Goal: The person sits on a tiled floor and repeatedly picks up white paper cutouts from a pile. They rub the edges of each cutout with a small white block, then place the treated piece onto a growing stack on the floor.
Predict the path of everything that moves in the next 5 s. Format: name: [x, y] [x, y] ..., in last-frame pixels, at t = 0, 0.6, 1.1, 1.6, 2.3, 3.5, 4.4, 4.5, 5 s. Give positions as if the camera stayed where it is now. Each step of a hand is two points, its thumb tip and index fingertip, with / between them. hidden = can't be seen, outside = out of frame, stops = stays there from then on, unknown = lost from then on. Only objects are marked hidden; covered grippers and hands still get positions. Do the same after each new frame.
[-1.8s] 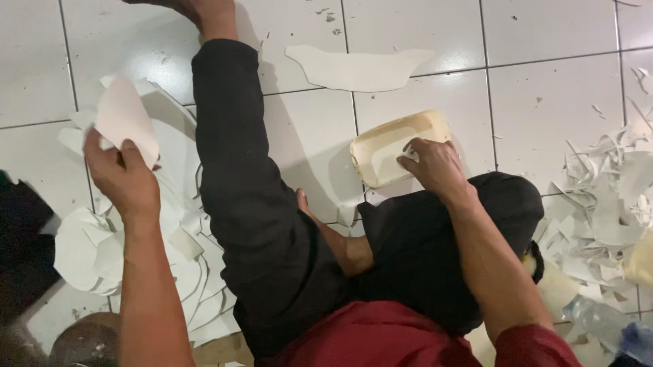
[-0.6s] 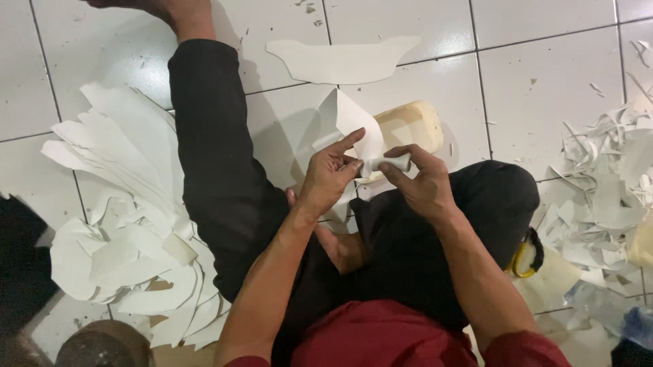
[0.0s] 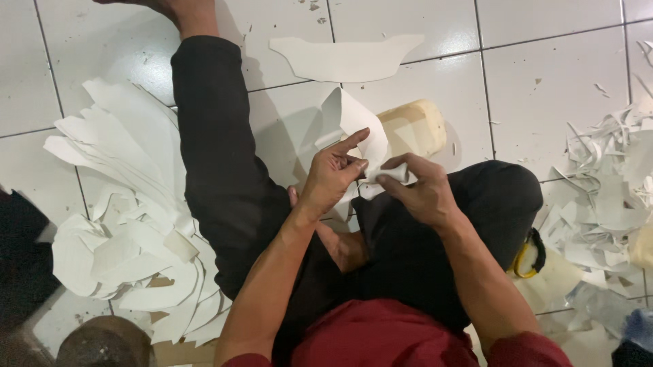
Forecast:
small white rolled block: [391, 174] [408, 144] [407, 147] [402, 153] [404, 152] [407, 151] [397, 156] [388, 170] [411, 144]
white paper cutout: [359, 124] [354, 125] [352, 127] [355, 126] [357, 125] [357, 125] [358, 126] [357, 127] [333, 147]
left hand: [360, 166]/[361, 133] [356, 160]/[356, 136] [363, 169]/[365, 133] [365, 170]/[368, 135] [365, 173]/[368, 137] [361, 167]/[367, 133] [362, 169]/[368, 137] [362, 169]/[368, 138] [330, 166]/[332, 138]
right hand: [380, 180]/[388, 173] [399, 147]/[405, 141] [397, 153]/[403, 145] [393, 157]/[398, 150] [394, 156]/[405, 153] [398, 155]/[407, 153] [387, 160]/[396, 155] [380, 176]/[399, 176] [400, 146]/[407, 138]

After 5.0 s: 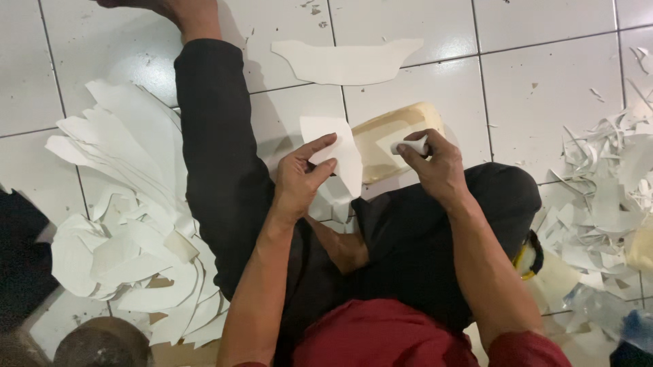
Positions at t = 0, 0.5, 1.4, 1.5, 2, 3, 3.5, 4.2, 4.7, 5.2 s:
small white rolled block: [411, 146] [414, 143] [414, 146] [415, 150] [408, 151] [412, 157] [402, 158] [403, 154] [407, 153] [399, 151]
left hand: [332, 167]/[333, 140] [341, 166]/[336, 134] [343, 166]/[338, 134] [343, 166]/[339, 134] [344, 168]/[344, 139] [341, 167]/[346, 150] [341, 168]/[345, 149] [340, 166]/[343, 149] [339, 166]/[339, 143] [335, 159]/[330, 136]
right hand: [400, 148]/[407, 141] [410, 141]/[407, 142] [411, 140]/[409, 139] [407, 146]/[410, 142] [404, 153]/[410, 141] [401, 154]/[408, 141] [394, 157]/[395, 152] [399, 156]/[403, 151] [396, 155]/[403, 147] [395, 152]/[395, 143]

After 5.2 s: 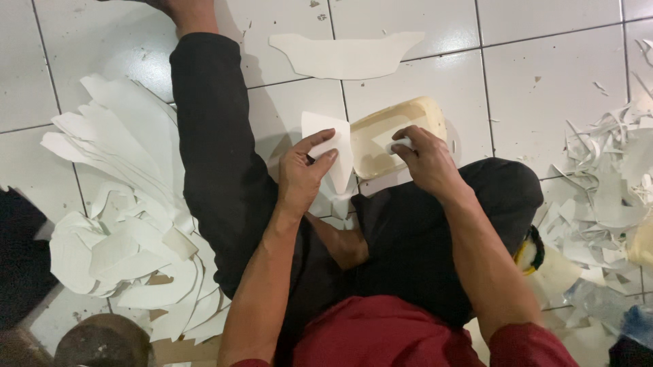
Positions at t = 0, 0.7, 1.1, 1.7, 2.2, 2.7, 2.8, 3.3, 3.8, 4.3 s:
small white rolled block: [400, 146] [408, 140] [390, 159] [391, 156] [378, 176] [387, 148] [390, 147] [374, 172] [389, 143] [352, 179]
white paper cutout: [329, 144] [341, 137] [350, 127] [350, 129] [352, 126] [344, 129] [341, 127] [344, 129] [342, 134] [322, 180]
left hand: [335, 155]/[330, 131] [349, 161]/[348, 128] [355, 163]/[357, 129] [356, 167]/[359, 134] [356, 170]/[359, 133] [346, 167]/[349, 130] [345, 166]/[344, 126] [343, 169]/[343, 133] [345, 169]/[344, 127] [289, 128]/[301, 119]
right hand: [395, 147]/[396, 138] [399, 144]/[408, 133] [382, 166]/[388, 152] [383, 160]/[391, 148] [370, 183]/[375, 169] [378, 151]/[384, 144] [380, 152]/[387, 141] [364, 177]/[371, 165] [381, 146]/[387, 136] [342, 185]/[344, 166]

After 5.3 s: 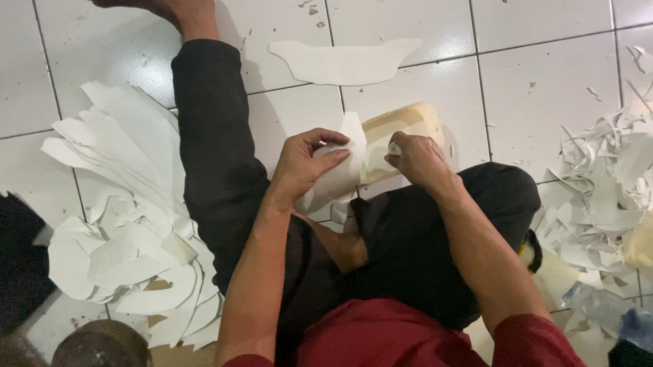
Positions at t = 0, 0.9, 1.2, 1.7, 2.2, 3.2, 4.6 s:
small white rolled block: [395, 149] [397, 163] [403, 158] [396, 158] [391, 152] [400, 170] [410, 144]
white paper cutout: [339, 166] [355, 175] [353, 180] [351, 190] [350, 188] [351, 193] [349, 195]
left hand: [350, 152]/[346, 136] [370, 166]/[372, 143] [366, 165]/[371, 144] [371, 173]/[379, 153] [368, 172]/[371, 150] [368, 172]/[376, 155] [366, 179]/[373, 155]
right hand: [392, 158]/[393, 149] [387, 169]/[396, 157] [396, 166]/[402, 154] [389, 164]/[396, 150] [390, 162]/[394, 153] [389, 180]/[393, 166] [401, 147]/[408, 139]

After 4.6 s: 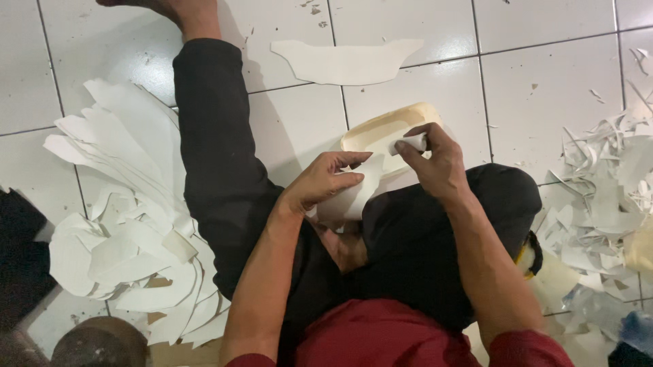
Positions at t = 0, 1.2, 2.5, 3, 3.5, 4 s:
small white rolled block: [410, 143] [394, 158] [436, 135] [436, 137] [428, 139] [425, 143]
white paper cutout: [349, 194] [346, 199] [318, 77] [333, 50] stops
left hand: [366, 177]/[373, 153] [365, 178]/[376, 157] [332, 27]/[325, 11] [309, 83]/[295, 71] [158, 103]/[147, 101] [166, 153]/[161, 152]
right hand: [401, 146]/[408, 138] [384, 162]/[393, 149] [431, 132]/[436, 134] [429, 134]/[436, 133] [420, 136]/[431, 133] [417, 141]/[428, 137]

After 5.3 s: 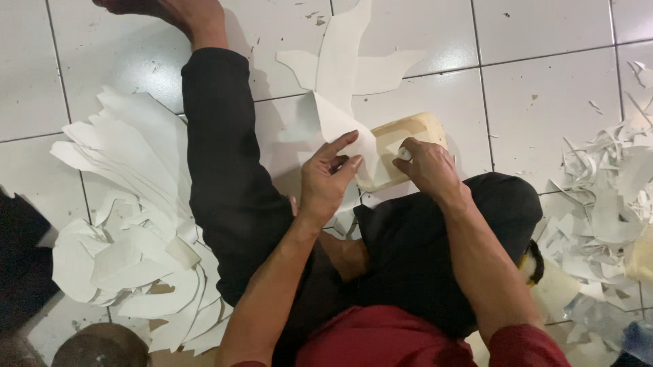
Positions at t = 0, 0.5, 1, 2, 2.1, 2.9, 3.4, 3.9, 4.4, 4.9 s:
small white rolled block: [404, 154] [416, 170] [399, 178] [413, 153] [420, 155] [404, 162] [388, 182] [404, 159] [374, 182] [404, 153]
white paper cutout: [345, 133] [361, 139] [362, 137] [359, 138] [361, 138] [360, 138] [360, 138] [356, 142] [339, 180] [320, 142]
left hand: [358, 159]/[351, 133] [371, 167]/[371, 135] [374, 171]/[372, 136] [367, 169]/[368, 137] [368, 168]/[369, 136] [368, 177]/[371, 147] [365, 174]/[365, 143] [360, 176]/[359, 144] [331, 136]/[326, 129] [316, 156]/[317, 136]
right hand: [399, 164]/[403, 154] [408, 172]/[418, 161] [391, 183]/[399, 170] [402, 160]/[411, 150] [410, 158]/[421, 150] [394, 166]/[404, 156] [380, 188]/[387, 175] [396, 161]/[403, 153] [357, 190]/[359, 175] [394, 160]/[400, 150]

